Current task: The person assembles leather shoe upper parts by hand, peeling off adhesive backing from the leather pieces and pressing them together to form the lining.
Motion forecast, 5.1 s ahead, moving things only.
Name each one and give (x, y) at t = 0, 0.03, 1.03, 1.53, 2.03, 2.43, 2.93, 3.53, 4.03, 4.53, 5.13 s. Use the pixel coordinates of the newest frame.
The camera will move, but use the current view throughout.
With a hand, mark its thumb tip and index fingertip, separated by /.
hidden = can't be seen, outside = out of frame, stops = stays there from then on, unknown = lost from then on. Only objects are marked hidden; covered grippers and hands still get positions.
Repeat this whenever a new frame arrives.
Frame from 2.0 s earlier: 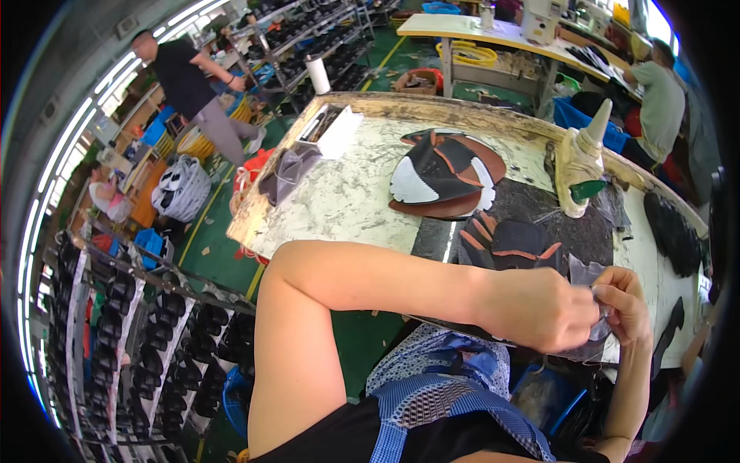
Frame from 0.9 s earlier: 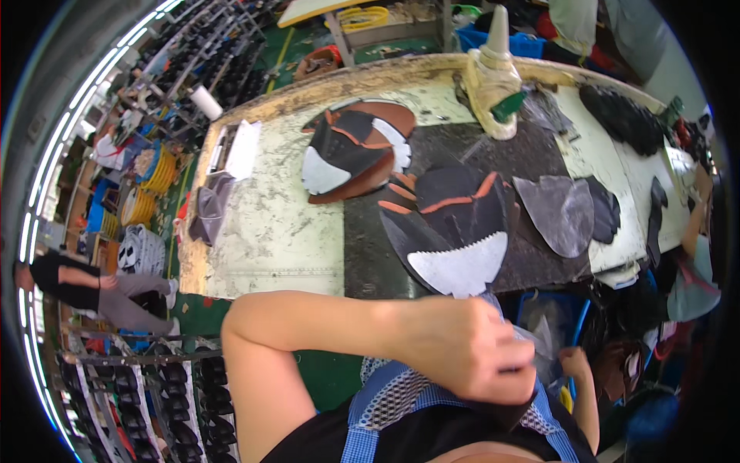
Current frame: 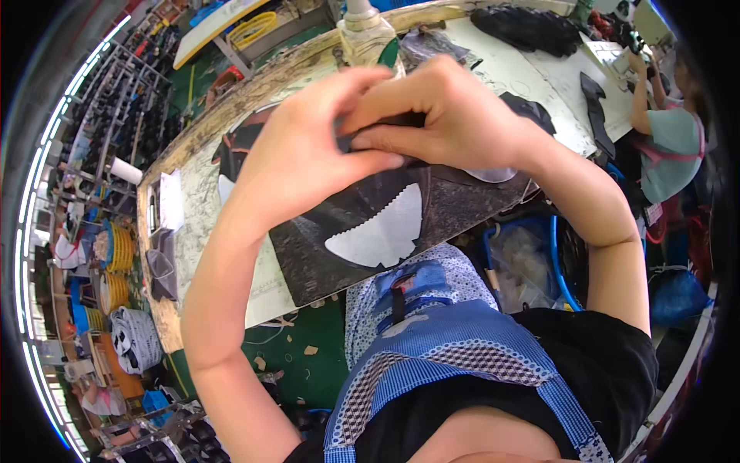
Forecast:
dark brown lining piece: (387, 125) (410, 108) (346, 144) (364, 219) (362, 215) (368, 208) (361, 202) hidden hidden hidden hidden
dark brown lining piece: (491, 174) (491, 174) (491, 174) (491, 174) (491, 174) (491, 174) (491, 174) (469, 137) (330, 141) (345, 133) (368, 113)
black and brown shoe upper with white toe: (237, 156) (237, 156) (237, 156) (237, 156) (237, 156) (237, 156) (250, 171) (371, 195) (381, 203) stops
left hand: (371, 117)/(360, 76) (380, 123)/(378, 86) (309, 199)/(265, 161) (334, 255)/(311, 231) (330, 242)/(307, 219) (308, 217)/(296, 209) (242, 221)/(238, 210) (420, 261)/(421, 229) (392, 154)/(392, 147) (365, 127)/(377, 137) (375, 120)/(387, 127)
right hand: (373, 139)/(362, 128) (395, 103)/(378, 100) (413, 142)/(415, 84) (428, 199)/(408, 153) (416, 190)/(396, 148) (411, 146)/(407, 129) (391, 284)/(351, 232) (498, 160)/(502, 157) (411, 149)/(386, 139) (396, 139)/(373, 117) (400, 130)/(384, 109)

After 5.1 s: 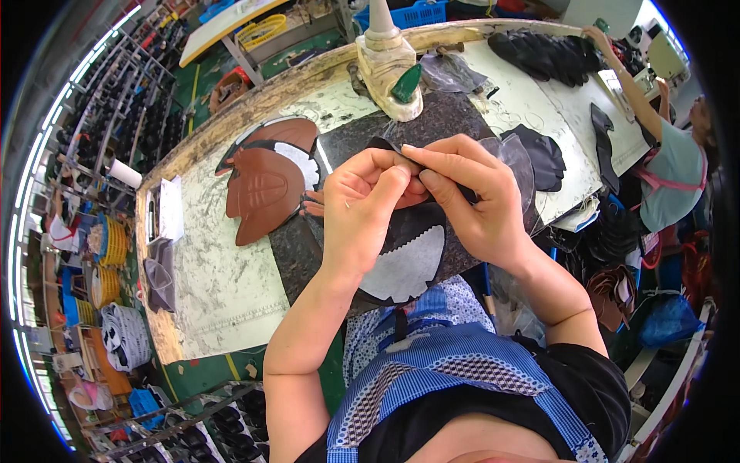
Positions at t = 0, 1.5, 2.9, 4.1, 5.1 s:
dark brown lining piece: (414, 179) (484, 232) (458, 346) (452, 192) (381, 278)
clear plastic backing film: hidden (452, 191) (485, 306) hidden hidden
left hand: (402, 163)/(412, 169) (421, 228)/(428, 223) (446, 384)/(458, 392) (446, 154)/(439, 154) (339, 304)/(302, 273)
right hand: (428, 176)/(413, 153) (454, 164)/(456, 170) (503, 280)/(498, 287) (529, 98)/(438, 123) (484, 247)/(489, 207)

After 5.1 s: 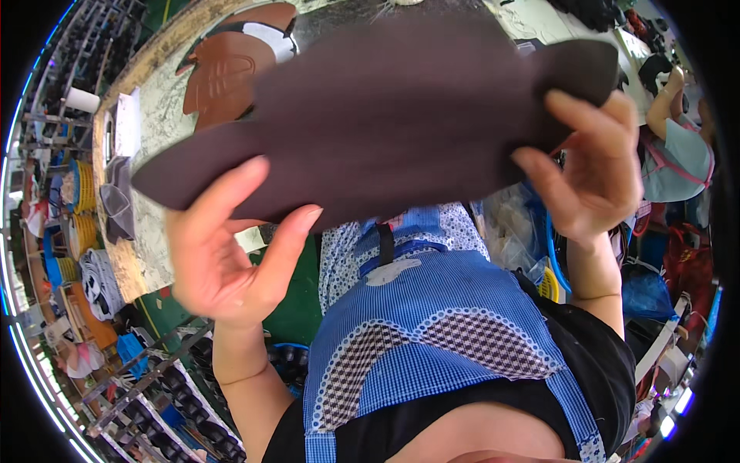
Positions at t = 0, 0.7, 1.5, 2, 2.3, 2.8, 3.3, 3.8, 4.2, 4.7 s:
dark brown lining piece: (387, 127) (373, 121) (386, 105) (360, 125) (360, 125) (360, 125) (360, 125) (360, 125) hidden hidden
dark brown lining piece: (510, 81) (510, 81) (510, 81) (510, 81) (510, 81) (510, 81) (510, 81) (510, 81) (510, 81) (501, 66)
black and brown shoe upper with white toe: (222, 79) (222, 79) (222, 79) (221, 84) (223, 83) (123, 58) (148, 28) outside (354, 97) (313, 85)
left hand: (310, 196)/(253, 142) (326, 152)/(304, 111) (405, 186)/(390, 104) (290, 68)/(243, 62) (282, 70)/(252, 74) (132, 84)/(138, 70) (182, 65)/(182, 43) (202, 107)/(177, 100) (409, 187)/(415, 138) (454, 189)/(463, 157)
right hand: (515, 137)/(537, 78) (451, 109)/(445, 60) (433, 74)/(439, 40) (397, 33)/(388, 3) (271, 34)/(272, 27) (125, 65)/(134, 69) (167, 57)/(165, 55) outside (455, 139)/(464, 152) (510, 57)/(508, 70)

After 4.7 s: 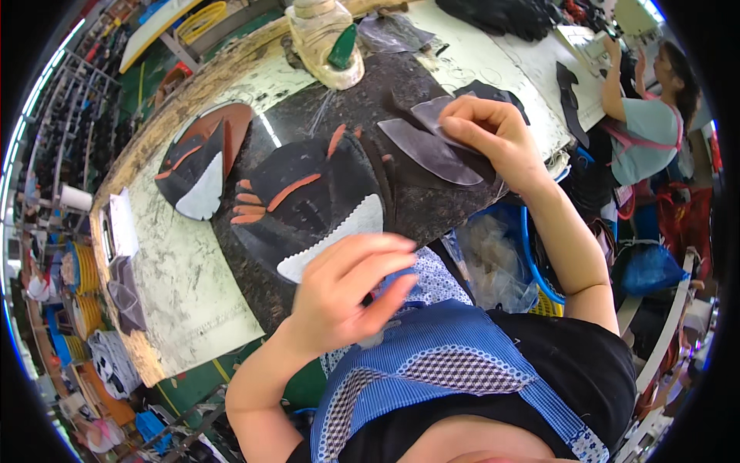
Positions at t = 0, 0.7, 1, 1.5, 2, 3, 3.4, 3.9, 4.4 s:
dark brown lining piece: (437, 141) (365, 166) (372, 190) (330, 170) (352, 183) (395, 228) (415, 236) (452, 326) (467, 319)
clear plastic backing film: hidden hidden hidden hidden (313, 150) (377, 172) (401, 208) (428, 249) (449, 284)
left hand: (405, 272)/(406, 246) (339, 137)/(351, 141) (326, 148)/(341, 145) (302, 144)/(319, 142) (303, 178)/(307, 173) (345, 257)/(339, 255) (406, 263)/(402, 257) (449, 307)/(454, 300) (419, 345)/(432, 350)
right hand: (444, 129)/(446, 140) (368, 145)/(340, 121) (365, 137)/(336, 126) (340, 152)/(301, 122) (307, 126)/(303, 139) (369, 165)/(384, 167) (381, 219)/(371, 223) (428, 270)/(386, 264) (419, 265)/(425, 263)

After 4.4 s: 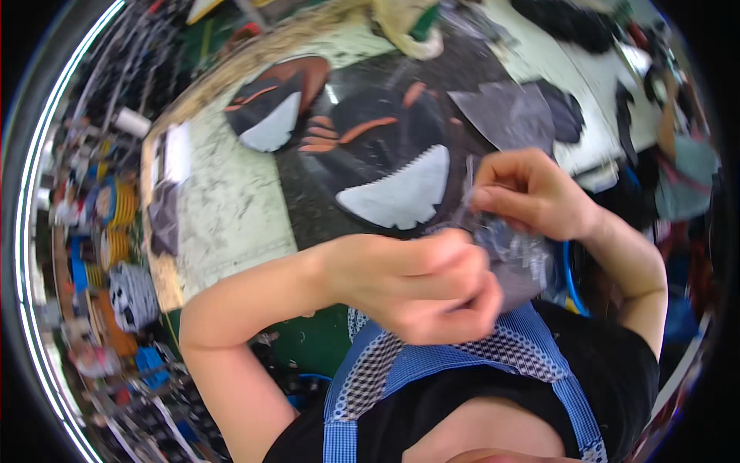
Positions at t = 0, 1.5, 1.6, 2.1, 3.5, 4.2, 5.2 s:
dark brown lining piece: (509, 272) (481, 307) (492, 317) (444, 319) (395, 73) (389, 82) (388, 169)
clear plastic backing film: (497, 231) (465, 278) (437, 258) (505, 254) hidden hidden hidden
left hand: (463, 283)/(475, 288) (457, 314)/(478, 321) (462, 317)/(482, 324) (440, 353)/(458, 364) (351, 13)/(365, 23) (329, 99)/(304, 71) (354, 201)/(332, 170)
right hand: (473, 207)/(477, 209) (460, 239)/(443, 240) (462, 281)/(456, 277) (514, 239)/(505, 244) (524, 58)/(435, 54) (461, 77)/(456, 55) (448, 158)/(431, 110)

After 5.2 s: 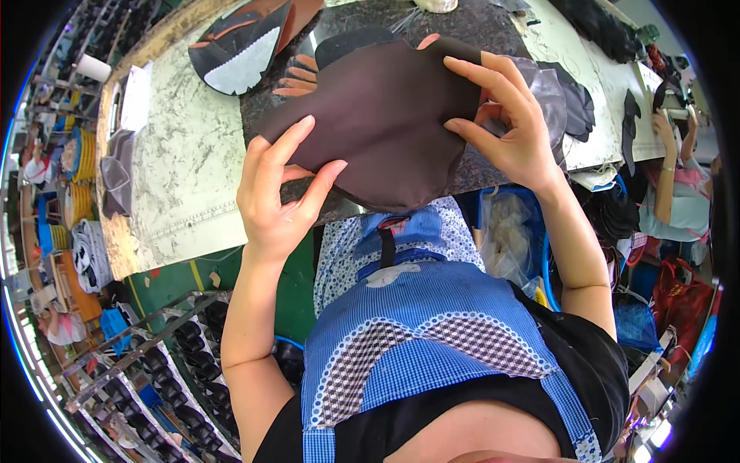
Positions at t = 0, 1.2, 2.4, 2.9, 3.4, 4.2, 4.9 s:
dark brown lining piece: (382, 125) (350, 107) hidden hidden hidden hidden hidden
dark brown lining piece: (546, 98) (546, 98) (516, 84) (570, 79) (559, 61) (549, 93) (594, 115)
black and brown shoe upper with white toe: (237, 52) (237, 52) (429, 95) (438, 126) stops
clear plastic backing film: hidden hidden hidden hidden hidden (512, 59) (543, 132)
left hand: (332, 160)/(309, 119) (401, 230)/(423, 180) (451, 216)/(471, 175) (567, 40)/(556, 30) (538, 10)/(535, 24) (508, 65)/(503, 59) (519, 139)/(563, 139)
right hand: (455, 124)/(449, 64) (422, 141)/(402, 88) (525, 110)/(526, 114) (608, 44)/(578, 37) (551, 38)/(535, 9) (524, 43)/(508, 46) (556, 150)/(542, 148)

